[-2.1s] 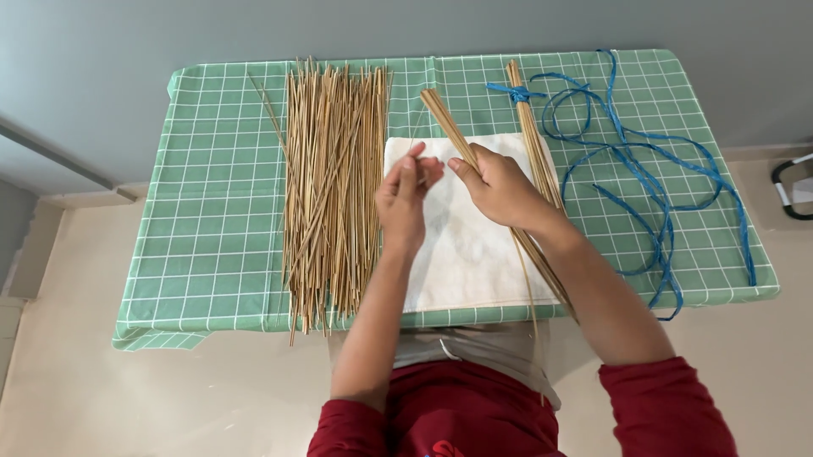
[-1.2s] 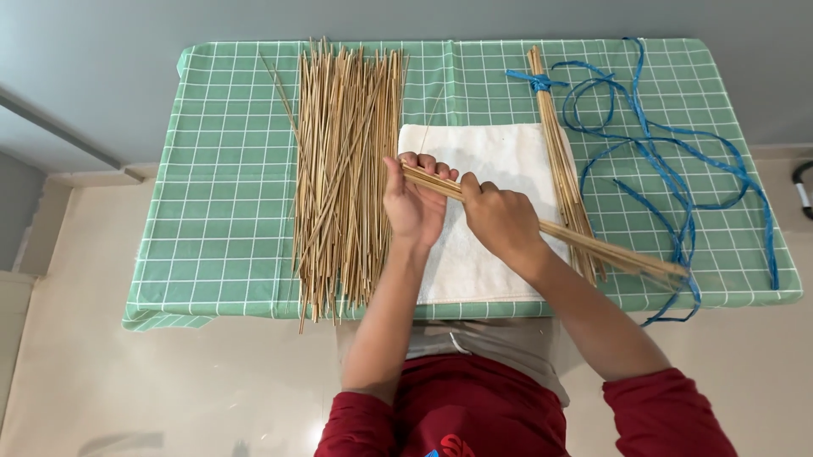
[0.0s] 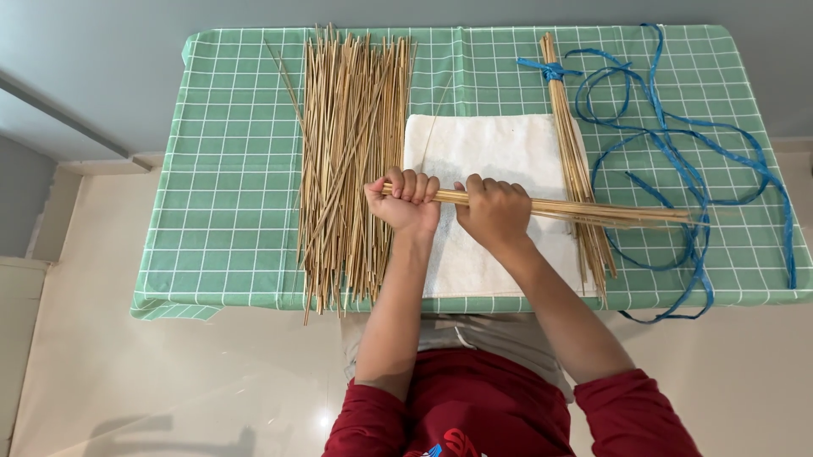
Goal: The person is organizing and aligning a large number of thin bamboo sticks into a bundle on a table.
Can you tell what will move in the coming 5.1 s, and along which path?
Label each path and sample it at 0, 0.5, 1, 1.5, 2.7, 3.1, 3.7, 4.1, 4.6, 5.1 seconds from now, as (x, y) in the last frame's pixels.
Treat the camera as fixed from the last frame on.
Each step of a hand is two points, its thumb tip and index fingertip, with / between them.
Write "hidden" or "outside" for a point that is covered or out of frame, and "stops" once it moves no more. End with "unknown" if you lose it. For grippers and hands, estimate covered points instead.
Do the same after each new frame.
untied bundle of bamboo sticks: (536, 207) (514, 206) (525, 220) (539, 234) (529, 230) (511, 202) (506, 244) stops
single bamboo stick: hidden hidden hidden hidden hidden hidden hidden (390, 153) (352, 128) (331, 143)
left hand: (384, 177)/(394, 197) (360, 182)/(375, 202) (363, 182)/(377, 203) (381, 177)/(392, 197) (361, 166)/(403, 158) (385, 184)/(385, 177) (390, 196)/(389, 201) (389, 194)/(382, 190) (353, 169)/(377, 172) (331, 176)/(350, 184)
right hand: (454, 185)/(475, 200) (450, 188)/(469, 205) (435, 213)/(457, 204) (451, 212)/(474, 216) (451, 205)/(473, 209) (490, 160)/(495, 201) (485, 166)/(485, 200) stops

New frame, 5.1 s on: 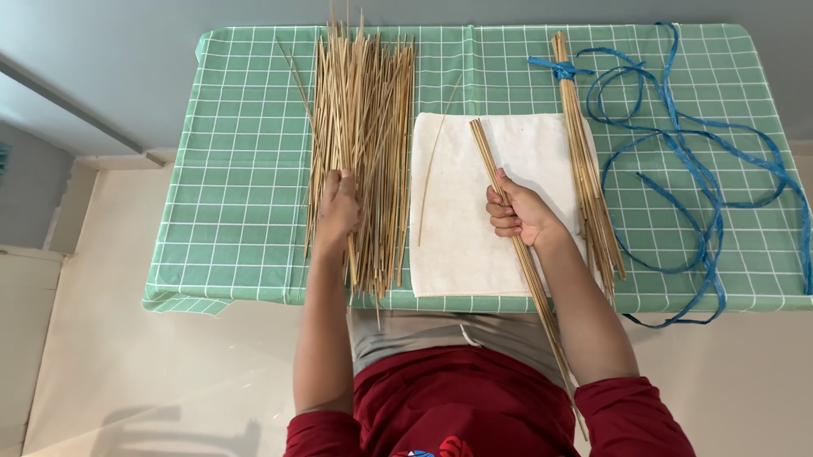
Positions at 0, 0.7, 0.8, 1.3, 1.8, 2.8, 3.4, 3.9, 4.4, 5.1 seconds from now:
untied bundle of bamboo sticks: (521, 248) (520, 247) (521, 247) (521, 248) (522, 248) (543, 157) (539, 146) (514, 149) (514, 163) (526, 213)
single bamboo stick: (343, 140) (341, 142) (331, 141) (324, 132) (355, 126) (534, 157) (519, 146) (500, 142) hidden hidden
left hand: (342, 173)/(361, 181) (340, 177)/(348, 190) (336, 177)/(343, 194) (323, 175)/(336, 176) (350, 180)/(370, 163) (518, 234)/(526, 228) (525, 219)/(528, 232) (505, 223)/(511, 203) (544, 246)/(527, 213) (345, 148)/(393, 164)
right hand: (502, 165)/(499, 200) (501, 165)/(498, 200) (502, 165)/(498, 200) (500, 165)/(499, 200) (501, 165)/(500, 201) (559, 81)/(538, 125) (546, 60)/(532, 108) (513, 68)/(497, 112) (487, 99)/(484, 133) (444, 184)/(457, 189)

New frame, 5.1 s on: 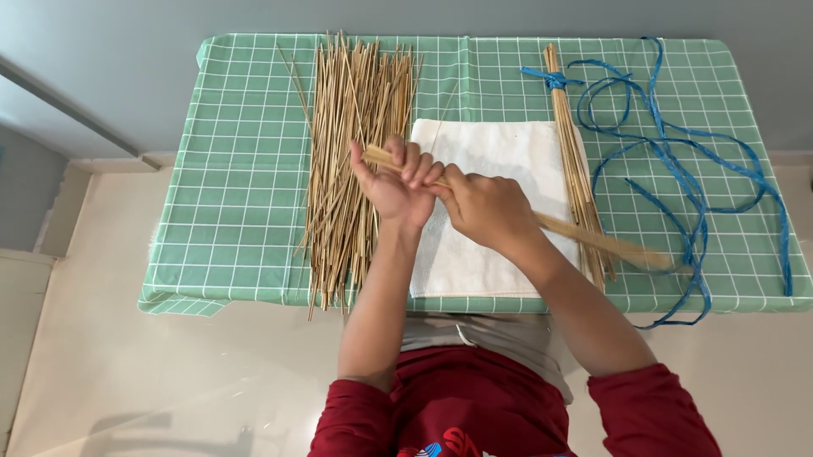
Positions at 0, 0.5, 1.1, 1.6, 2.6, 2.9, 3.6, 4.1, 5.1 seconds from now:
untied bundle of bamboo sticks: (518, 212) (487, 172) (534, 197) (530, 201) (538, 197) stops
single bamboo stick: hidden hidden hidden hidden hidden (365, 172) (406, 139) (435, 126) (429, 126)
left hand: (345, 148)/(391, 164) (299, 170)/(330, 184) (376, 189)/(395, 206) (374, 214)/(368, 208) (352, 176)/(347, 147) (358, 178)/(349, 159) (373, 178)/(365, 141) (383, 177)/(388, 145) (376, 179)/(381, 179)
right hand: (440, 184)/(453, 190) (440, 237)/(456, 225) (494, 176)/(466, 192) (509, 180)/(489, 198) (492, 187)/(475, 209) stops

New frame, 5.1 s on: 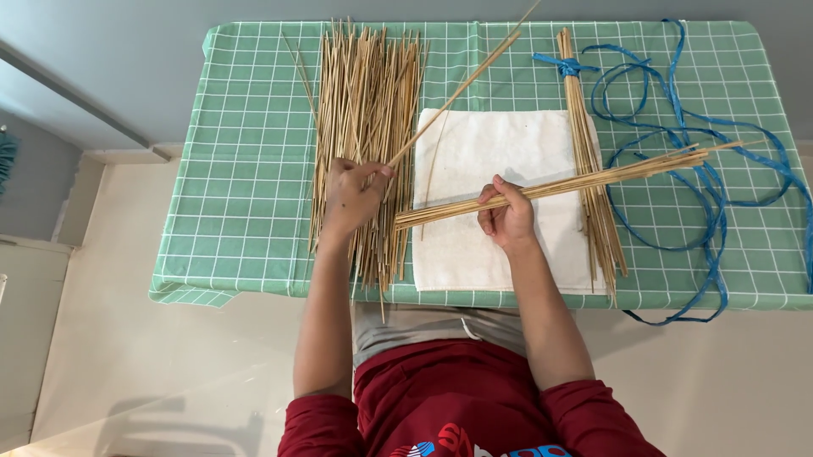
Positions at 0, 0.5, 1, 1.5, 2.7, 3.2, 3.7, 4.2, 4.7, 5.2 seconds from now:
single bamboo stick: (438, 114) (361, 108) (324, 101) (177, 81) (415, 190) (419, 185) (442, 183) (446, 180) (530, 185) hidden
left hand: (383, 169)/(388, 170) (365, 151)/(362, 146) (334, 147)/(336, 139) (249, 105)/(250, 96) (423, 189)/(417, 185) (301, 177)/(278, 170) (314, 175)/(310, 163) (315, 173)/(313, 165) (381, 180)/(400, 173) (390, 178)/(402, 159)
right hand: (499, 179)/(480, 201) (500, 179)/(481, 200) (505, 177)/(485, 199) (503, 173)/(486, 196) (502, 178)/(481, 193) (514, 175)/(485, 191) (524, 173)/(486, 187) (518, 174)/(480, 170) (522, 174)/(486, 178) (518, 176)/(491, 183)

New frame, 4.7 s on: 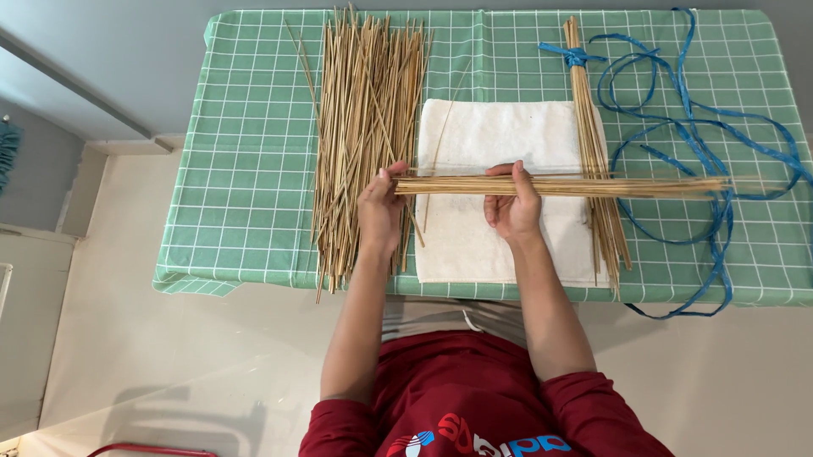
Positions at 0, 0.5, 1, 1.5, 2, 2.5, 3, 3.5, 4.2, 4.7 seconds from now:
untied bundle of bamboo sticks: (560, 187) (558, 187) (552, 189) (540, 194) (537, 194) (550, 191) stops
left hand: (382, 171)/(401, 163) (392, 169)/(404, 149) (380, 179)/(405, 192) (381, 175)/(396, 191) (380, 170)/(395, 191) (393, 161)/(393, 150) (376, 202)/(375, 197) (360, 188)/(367, 185) (356, 169)/(360, 161) (352, 157)/(361, 149)
right hand: (525, 166)/(489, 169) (521, 167)/(494, 174) (509, 169)/(484, 178) (498, 177)/(475, 180) (502, 173)/(480, 188) (530, 166)/(504, 187) (524, 170)/(502, 193) stops

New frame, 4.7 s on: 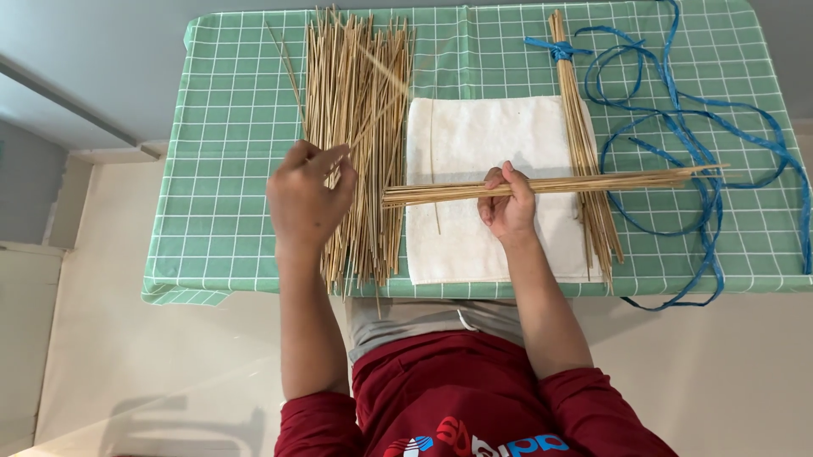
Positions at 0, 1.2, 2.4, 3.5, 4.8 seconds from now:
single bamboo stick: (385, 108) (521, 158) (536, 172) hidden hidden
single bamboo stick: hidden (385, 126) (385, 126) (383, 108) hidden
left hand: (338, 160)/(347, 151) (415, 181)/(403, 167) (418, 176)/(402, 165) (355, 174)/(395, 171) (363, 152)/(359, 144)

